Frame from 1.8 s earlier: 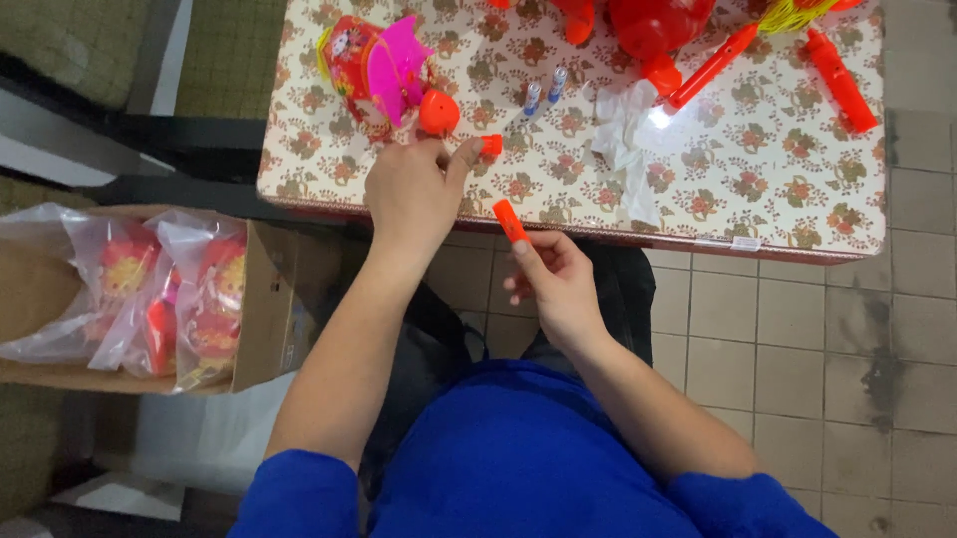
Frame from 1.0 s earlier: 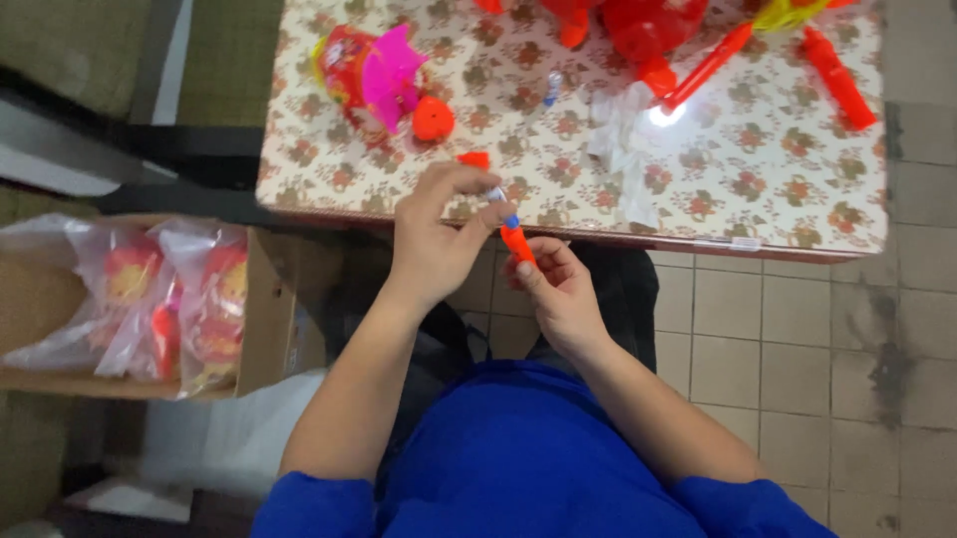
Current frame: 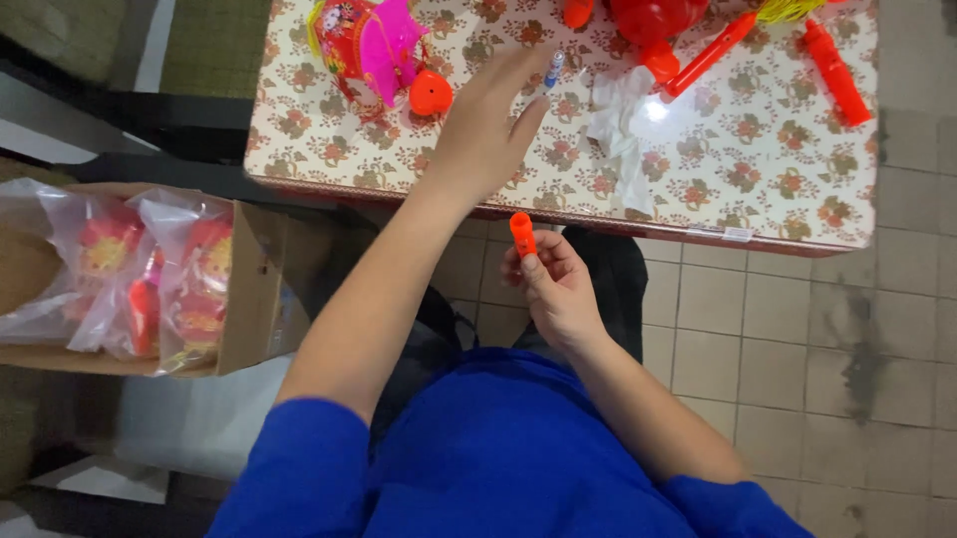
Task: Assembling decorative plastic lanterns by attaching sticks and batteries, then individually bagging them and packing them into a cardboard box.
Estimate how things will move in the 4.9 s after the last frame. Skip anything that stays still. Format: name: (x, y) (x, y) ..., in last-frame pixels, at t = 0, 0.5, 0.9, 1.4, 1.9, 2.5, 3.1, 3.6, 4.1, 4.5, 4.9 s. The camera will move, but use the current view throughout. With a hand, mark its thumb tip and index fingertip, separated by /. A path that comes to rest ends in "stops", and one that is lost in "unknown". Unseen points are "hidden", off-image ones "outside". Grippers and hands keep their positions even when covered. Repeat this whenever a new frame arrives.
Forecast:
red plastic handle stick: (523, 238) (527, 242) (486, 271) (510, 251) (485, 246) (481, 253) (486, 253) (480, 257) stops
blue and white battery: (553, 70) (499, 176) (462, 240) (503, 230) (473, 225) hidden hidden hidden hidden hidden hidden
red lantern with pink canopy: (366, 42) (366, 42) (366, 42) (366, 42) (363, 78) (368, 90) (371, 91) (377, 94) stops
left hand: (544, 100)/(557, 55) (507, 168)/(497, 147) (480, 244)/(469, 223) (475, 154)/(472, 131) (433, 195)/(417, 177) (453, 212)/(450, 206) (458, 216)/(458, 207) (458, 222)/(460, 207) stops
right hand: (529, 260)/(525, 244) (530, 260)/(522, 244) (490, 279)/(482, 260) (512, 266)/(505, 248) (490, 266)/(487, 248) (474, 268)/(484, 247) (481, 260)/(489, 243) (495, 244)/(472, 260) (493, 247)/(476, 272) (492, 250)/(476, 265) (490, 249)/(470, 279)

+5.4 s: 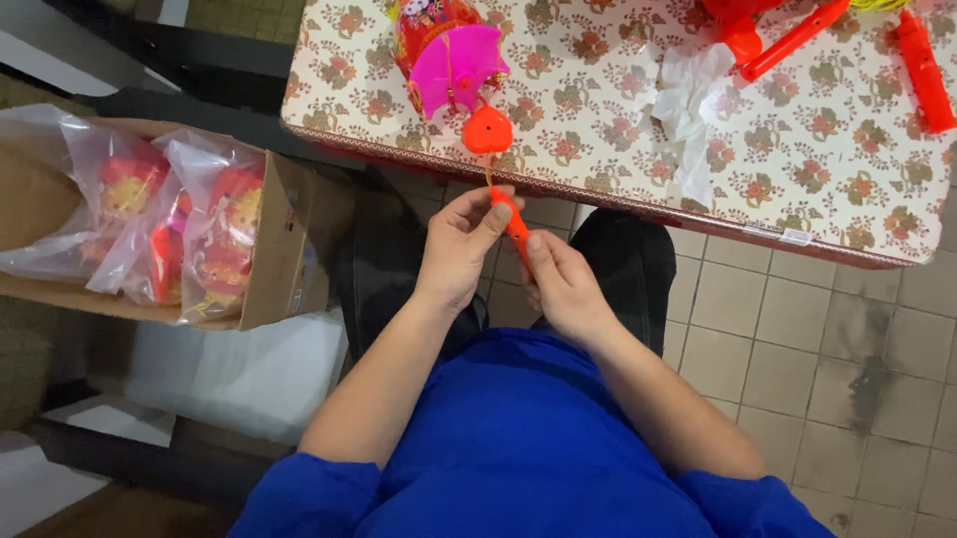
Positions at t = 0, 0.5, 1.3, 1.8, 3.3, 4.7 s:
red plastic handle stick: (519, 236) (521, 248) (546, 202) (530, 115) (527, 231) (522, 237)
red lantern with pink canopy: (447, 49) (447, 50) (449, 46) outside (487, 63) (487, 63)
left hand: (510, 202)/(513, 186) (502, 206)/(515, 196) (441, 116)/(505, 140) outside (513, 202)/(526, 188) (509, 203)/(525, 189)
right hand: (532, 235)/(509, 259) (528, 238)/(499, 248) (561, 190)/(534, 223) (543, 118)/(538, 164) (537, 219)/(517, 256) (535, 229)/(509, 257)

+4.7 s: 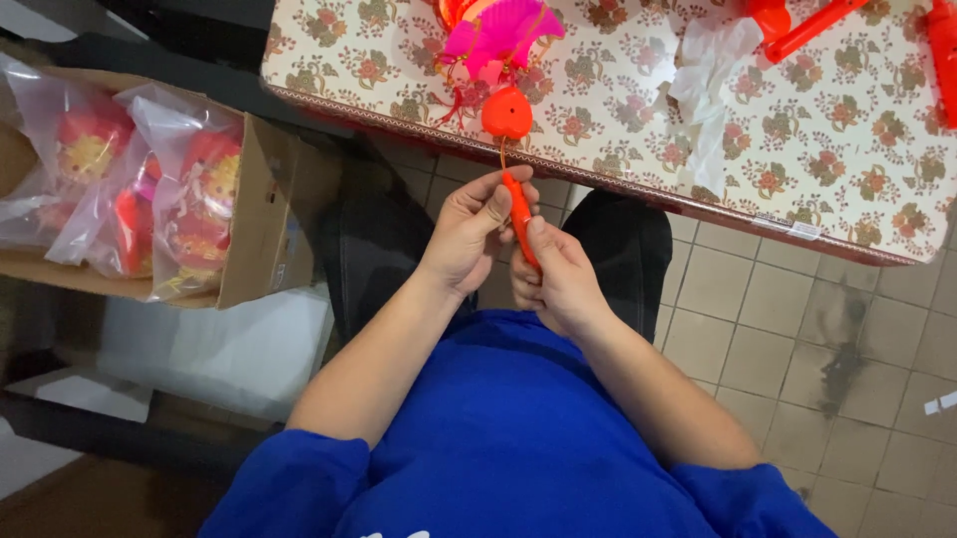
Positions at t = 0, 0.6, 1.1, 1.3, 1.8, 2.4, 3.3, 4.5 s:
red plastic handle stick: (522, 221) (524, 214) (522, 220) (515, 248) (507, 287) (505, 280) (500, 284) (499, 286)
red lantern with pink canopy: (493, 25) (493, 25) (492, 29) (494, 42) (437, 83) (402, 111) (400, 125) (408, 136)
left hand: (510, 184)/(527, 169) (518, 193)/(526, 181) (497, 173)/(521, 166) (446, 142)/(518, 155) (384, 125)/(497, 123) (346, 135)/(466, 126) (341, 151)/(468, 150) (348, 156)/(440, 148)
right hand: (537, 214)/(507, 242) (525, 226)/(505, 243) (529, 234)/(503, 251) (524, 256)/(506, 277) (516, 296)/(511, 317) (514, 291)/(500, 305) (509, 296)/(498, 311) (507, 297)/(493, 311)

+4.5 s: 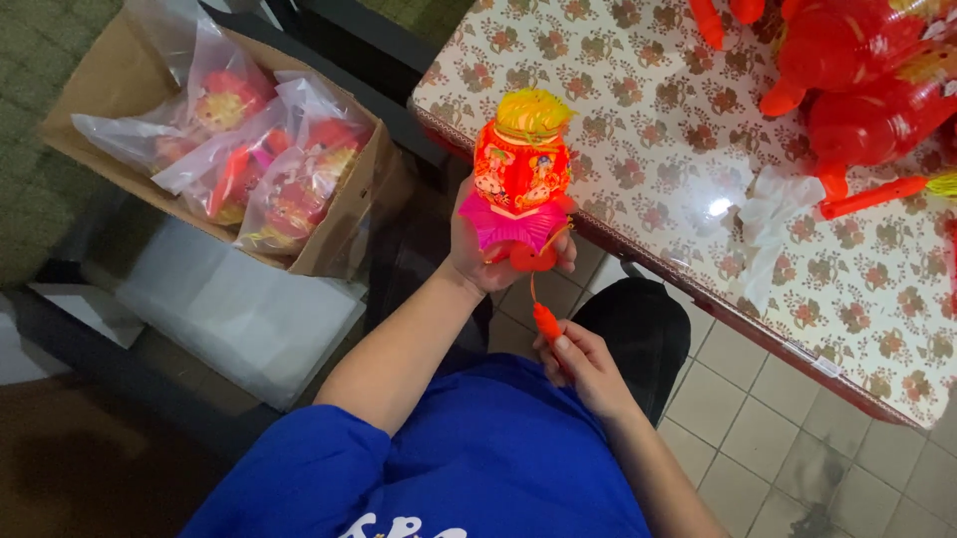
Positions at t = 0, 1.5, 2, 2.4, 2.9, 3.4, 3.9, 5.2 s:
red plastic handle stick: (550, 327) (556, 332) (565, 326) (571, 320) (576, 316) (580, 314) (600, 305) (598, 276)
red lantern with pink canopy: (520, 176) (517, 173) (533, 160) (549, 164) (550, 160) (585, 126) (595, 101) (594, 106)
left hand: (475, 175)/(553, 193) (463, 177)/(557, 191) (480, 174)/(563, 172) (519, 214)/(547, 156) (574, 235)/(540, 146) (613, 179)/(568, 186) (590, 146)/(574, 151) (603, 254)/(607, 237)
right hand: (556, 338)/(536, 348) (561, 336)/(537, 340) (569, 332)/(542, 315) (575, 325)/(548, 309) (580, 322)/(553, 305) (584, 317)/(557, 301) (605, 307)/(574, 290) (603, 297)/(590, 265)

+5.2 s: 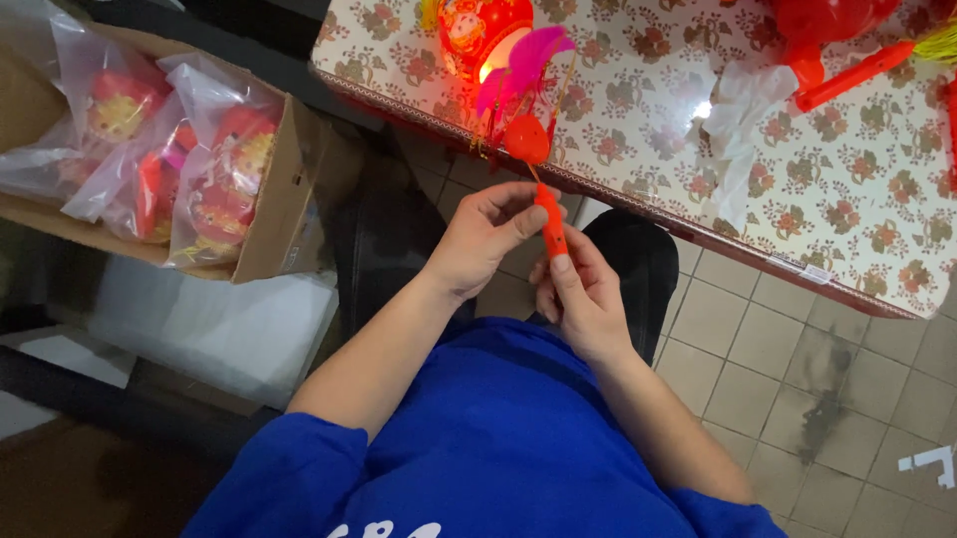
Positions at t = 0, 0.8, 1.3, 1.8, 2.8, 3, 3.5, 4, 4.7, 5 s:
red plastic handle stick: (553, 233) (553, 239) (549, 247) (552, 250) stops
right hand: (561, 256)/(544, 222) (561, 260)/(529, 252) (556, 264)/(526, 256) (560, 252)/(530, 240) stops

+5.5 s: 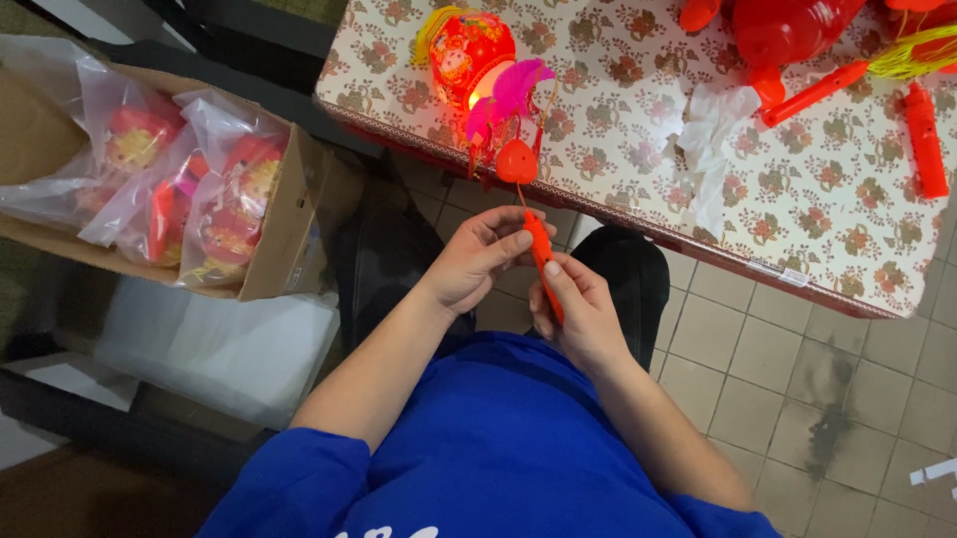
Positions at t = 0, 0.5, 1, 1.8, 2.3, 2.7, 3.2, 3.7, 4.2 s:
red plastic handle stick: (543, 263) (544, 262) (547, 256) (547, 236) (550, 235) (552, 224) (560, 217) stops
left hand: (533, 234)/(541, 214) (535, 236)/(544, 216) (538, 239)/(546, 220) (536, 211)/(550, 194) (533, 201)/(543, 182) (532, 191)/(540, 172) (538, 184)/(542, 162) stops
right hand: (548, 265)/(521, 255) (550, 259)/(524, 257) (549, 257)/(528, 263) (554, 245)/(531, 256) (567, 236)/(547, 269) (575, 224)/(551, 235) (567, 228)/(565, 222) (565, 225)/(567, 220) (585, 215)/(565, 217)

